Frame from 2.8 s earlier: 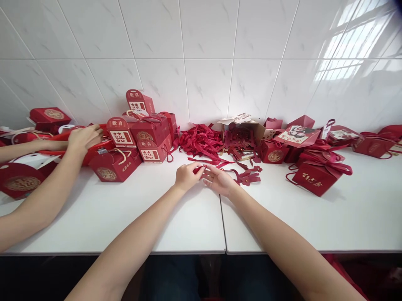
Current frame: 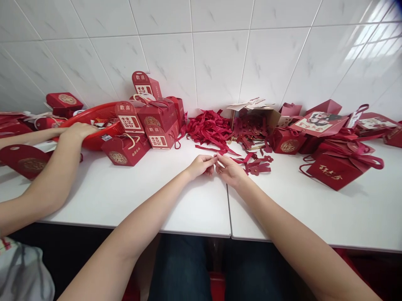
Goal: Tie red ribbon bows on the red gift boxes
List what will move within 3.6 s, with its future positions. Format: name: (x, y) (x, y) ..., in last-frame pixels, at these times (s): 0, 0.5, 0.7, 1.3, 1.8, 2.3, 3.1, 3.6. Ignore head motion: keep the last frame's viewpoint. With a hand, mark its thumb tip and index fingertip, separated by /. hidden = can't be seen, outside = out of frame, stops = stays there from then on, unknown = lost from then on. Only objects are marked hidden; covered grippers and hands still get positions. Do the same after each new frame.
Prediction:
red satin ribbon: (214, 161) (221, 157) (224, 157) (222, 156) (222, 153) (220, 152) (220, 150) (207, 149)
left hand: (220, 157)/(215, 167) (221, 161)/(218, 170) (220, 163)/(217, 171) (215, 158)/(212, 166) (212, 156)/(209, 163) (205, 151)/(203, 158) (190, 140)/(189, 147) (174, 138)/(176, 144)
right hand: (217, 154)/(220, 155) (228, 147)/(234, 150) (230, 145)/(237, 151) (233, 145)/(239, 149) (238, 141)/(243, 145) (238, 142)/(244, 145) (248, 136)/(253, 144) (244, 138)/(247, 148)

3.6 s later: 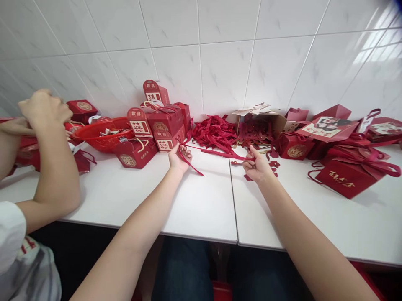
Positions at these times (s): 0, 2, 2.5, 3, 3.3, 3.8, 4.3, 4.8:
red gift box with gold rope handle: (136, 152) (225, 227) (227, 229) (217, 238) (222, 231) (220, 235) (221, 235) (222, 212)
red satin ribbon: (212, 152) (333, 256) (289, 253) (258, 246) (245, 247) (227, 247) (228, 241) (222, 213)
left hand: (181, 141)/(182, 148) (219, 233)/(219, 185) (232, 214)/(237, 208) (216, 189)/(220, 193) (214, 214)/(223, 183) (201, 203)/(206, 173) (201, 191)/(204, 179) (190, 190)/(188, 196)
right hand: (250, 142)/(253, 152) (286, 204)/(297, 227) (242, 205)/(257, 220) (228, 195)/(227, 201) unknown

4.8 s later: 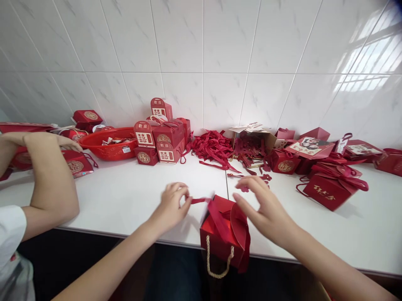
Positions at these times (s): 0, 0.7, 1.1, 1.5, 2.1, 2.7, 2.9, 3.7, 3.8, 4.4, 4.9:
red gift box with gold rope handle: (224, 231) (224, 231) (224, 231) (224, 231) (224, 231) (224, 231) (224, 231) (224, 231) (224, 231) (224, 231) (221, 216)
red satin ribbon: (220, 221) (235, 206) (221, 199) (221, 200) (222, 194) (230, 190) (229, 191) (221, 169) (221, 168) (214, 199) (215, 201)
left hand: (192, 198)/(189, 204) (207, 199)/(195, 212) (190, 197)/(187, 201) (195, 215)/(198, 213) (171, 183)/(175, 177) (213, 143)/(213, 140) (212, 138)/(215, 139) (209, 157)/(207, 179) (208, 151)/(213, 176) (167, 203)/(160, 213) (208, 203)/(199, 203)
right hand: (236, 196)/(236, 193) (247, 205)/(262, 213) (267, 193)/(279, 201) (243, 209)/(257, 234) (273, 179)/(272, 178) (266, 134)/(258, 139) (260, 132)/(252, 136) (236, 168)/(220, 170) (238, 167)/(220, 171) (266, 200)/(260, 198) (218, 206)/(219, 188)

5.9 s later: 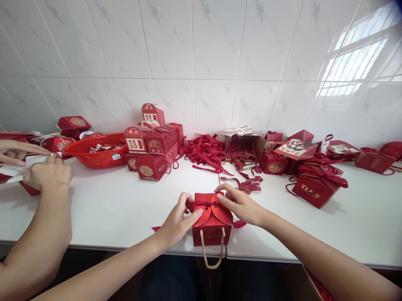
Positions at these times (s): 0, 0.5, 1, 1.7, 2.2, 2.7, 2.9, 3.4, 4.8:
red gift box with gold rope handle: (212, 220) (213, 219) (207, 222) (215, 222) (218, 217) (219, 225) (217, 222) (216, 220) (314, 185)
red satin ribbon: (208, 205) (210, 205) (205, 210) (214, 200) (216, 202) (213, 208) (213, 207) (214, 207) (321, 172)
left hand: (200, 208)/(193, 207) (204, 208)/(192, 215) (192, 218)/(188, 233) (209, 202)/(215, 194) (205, 208)/(218, 203) (208, 208)/(209, 213) (197, 205)/(195, 210) (206, 204)/(194, 216) (183, 187)/(175, 171)
right hand: (217, 197)/(215, 197) (221, 199)/(226, 196) (236, 213)/(238, 220) (211, 202)/(211, 206) (218, 210)/(224, 209) (223, 213)/(221, 215) (231, 208)/(234, 208) (235, 209)/(238, 209) (314, 184)/(336, 177)

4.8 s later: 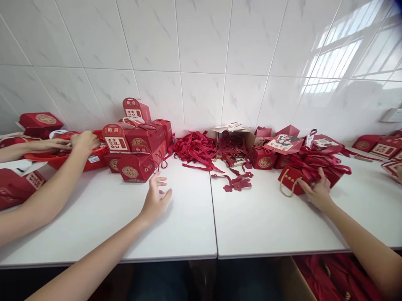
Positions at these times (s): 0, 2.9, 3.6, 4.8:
red gift box with gold rope handle: (300, 179) (271, 164) stops
red satin ribbon: (306, 166) hidden hidden (275, 154)
red gift box with red cord handle: (137, 167) (194, 171) (196, 172) (200, 174)
red satin ribbon: hidden (247, 181) (239, 183) (231, 185)
left hand: (170, 190)/(161, 173) (194, 192)/(190, 166) (196, 197)/(193, 166) (196, 197)/(194, 167)
right hand: (300, 178)/(320, 171) (225, 152)/(225, 151) (215, 165)/(215, 168) (213, 170)/(204, 170)

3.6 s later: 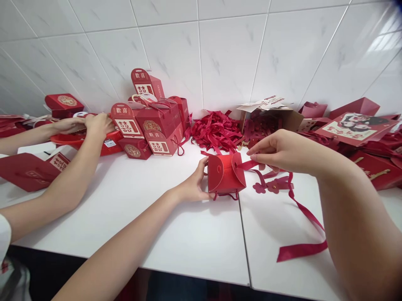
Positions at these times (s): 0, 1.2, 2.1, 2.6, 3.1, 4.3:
red gift box with red cord handle: (225, 175) (228, 176) (231, 177) (229, 176) (231, 184) (232, 191)
red satin ribbon: (293, 194) (274, 192) (278, 193) (289, 196) (268, 179) (262, 191)
left hand: (219, 197)/(215, 157) (219, 197)/(217, 158) (221, 199)/(218, 159) (222, 198)/(218, 157) (221, 205)/(224, 162) (222, 207)/(226, 164)
right hand: (251, 160)/(249, 163) (246, 166)/(233, 165) (256, 170)/(251, 176) (271, 156)/(261, 160) (275, 162)/(259, 150) (226, 169)/(213, 164)

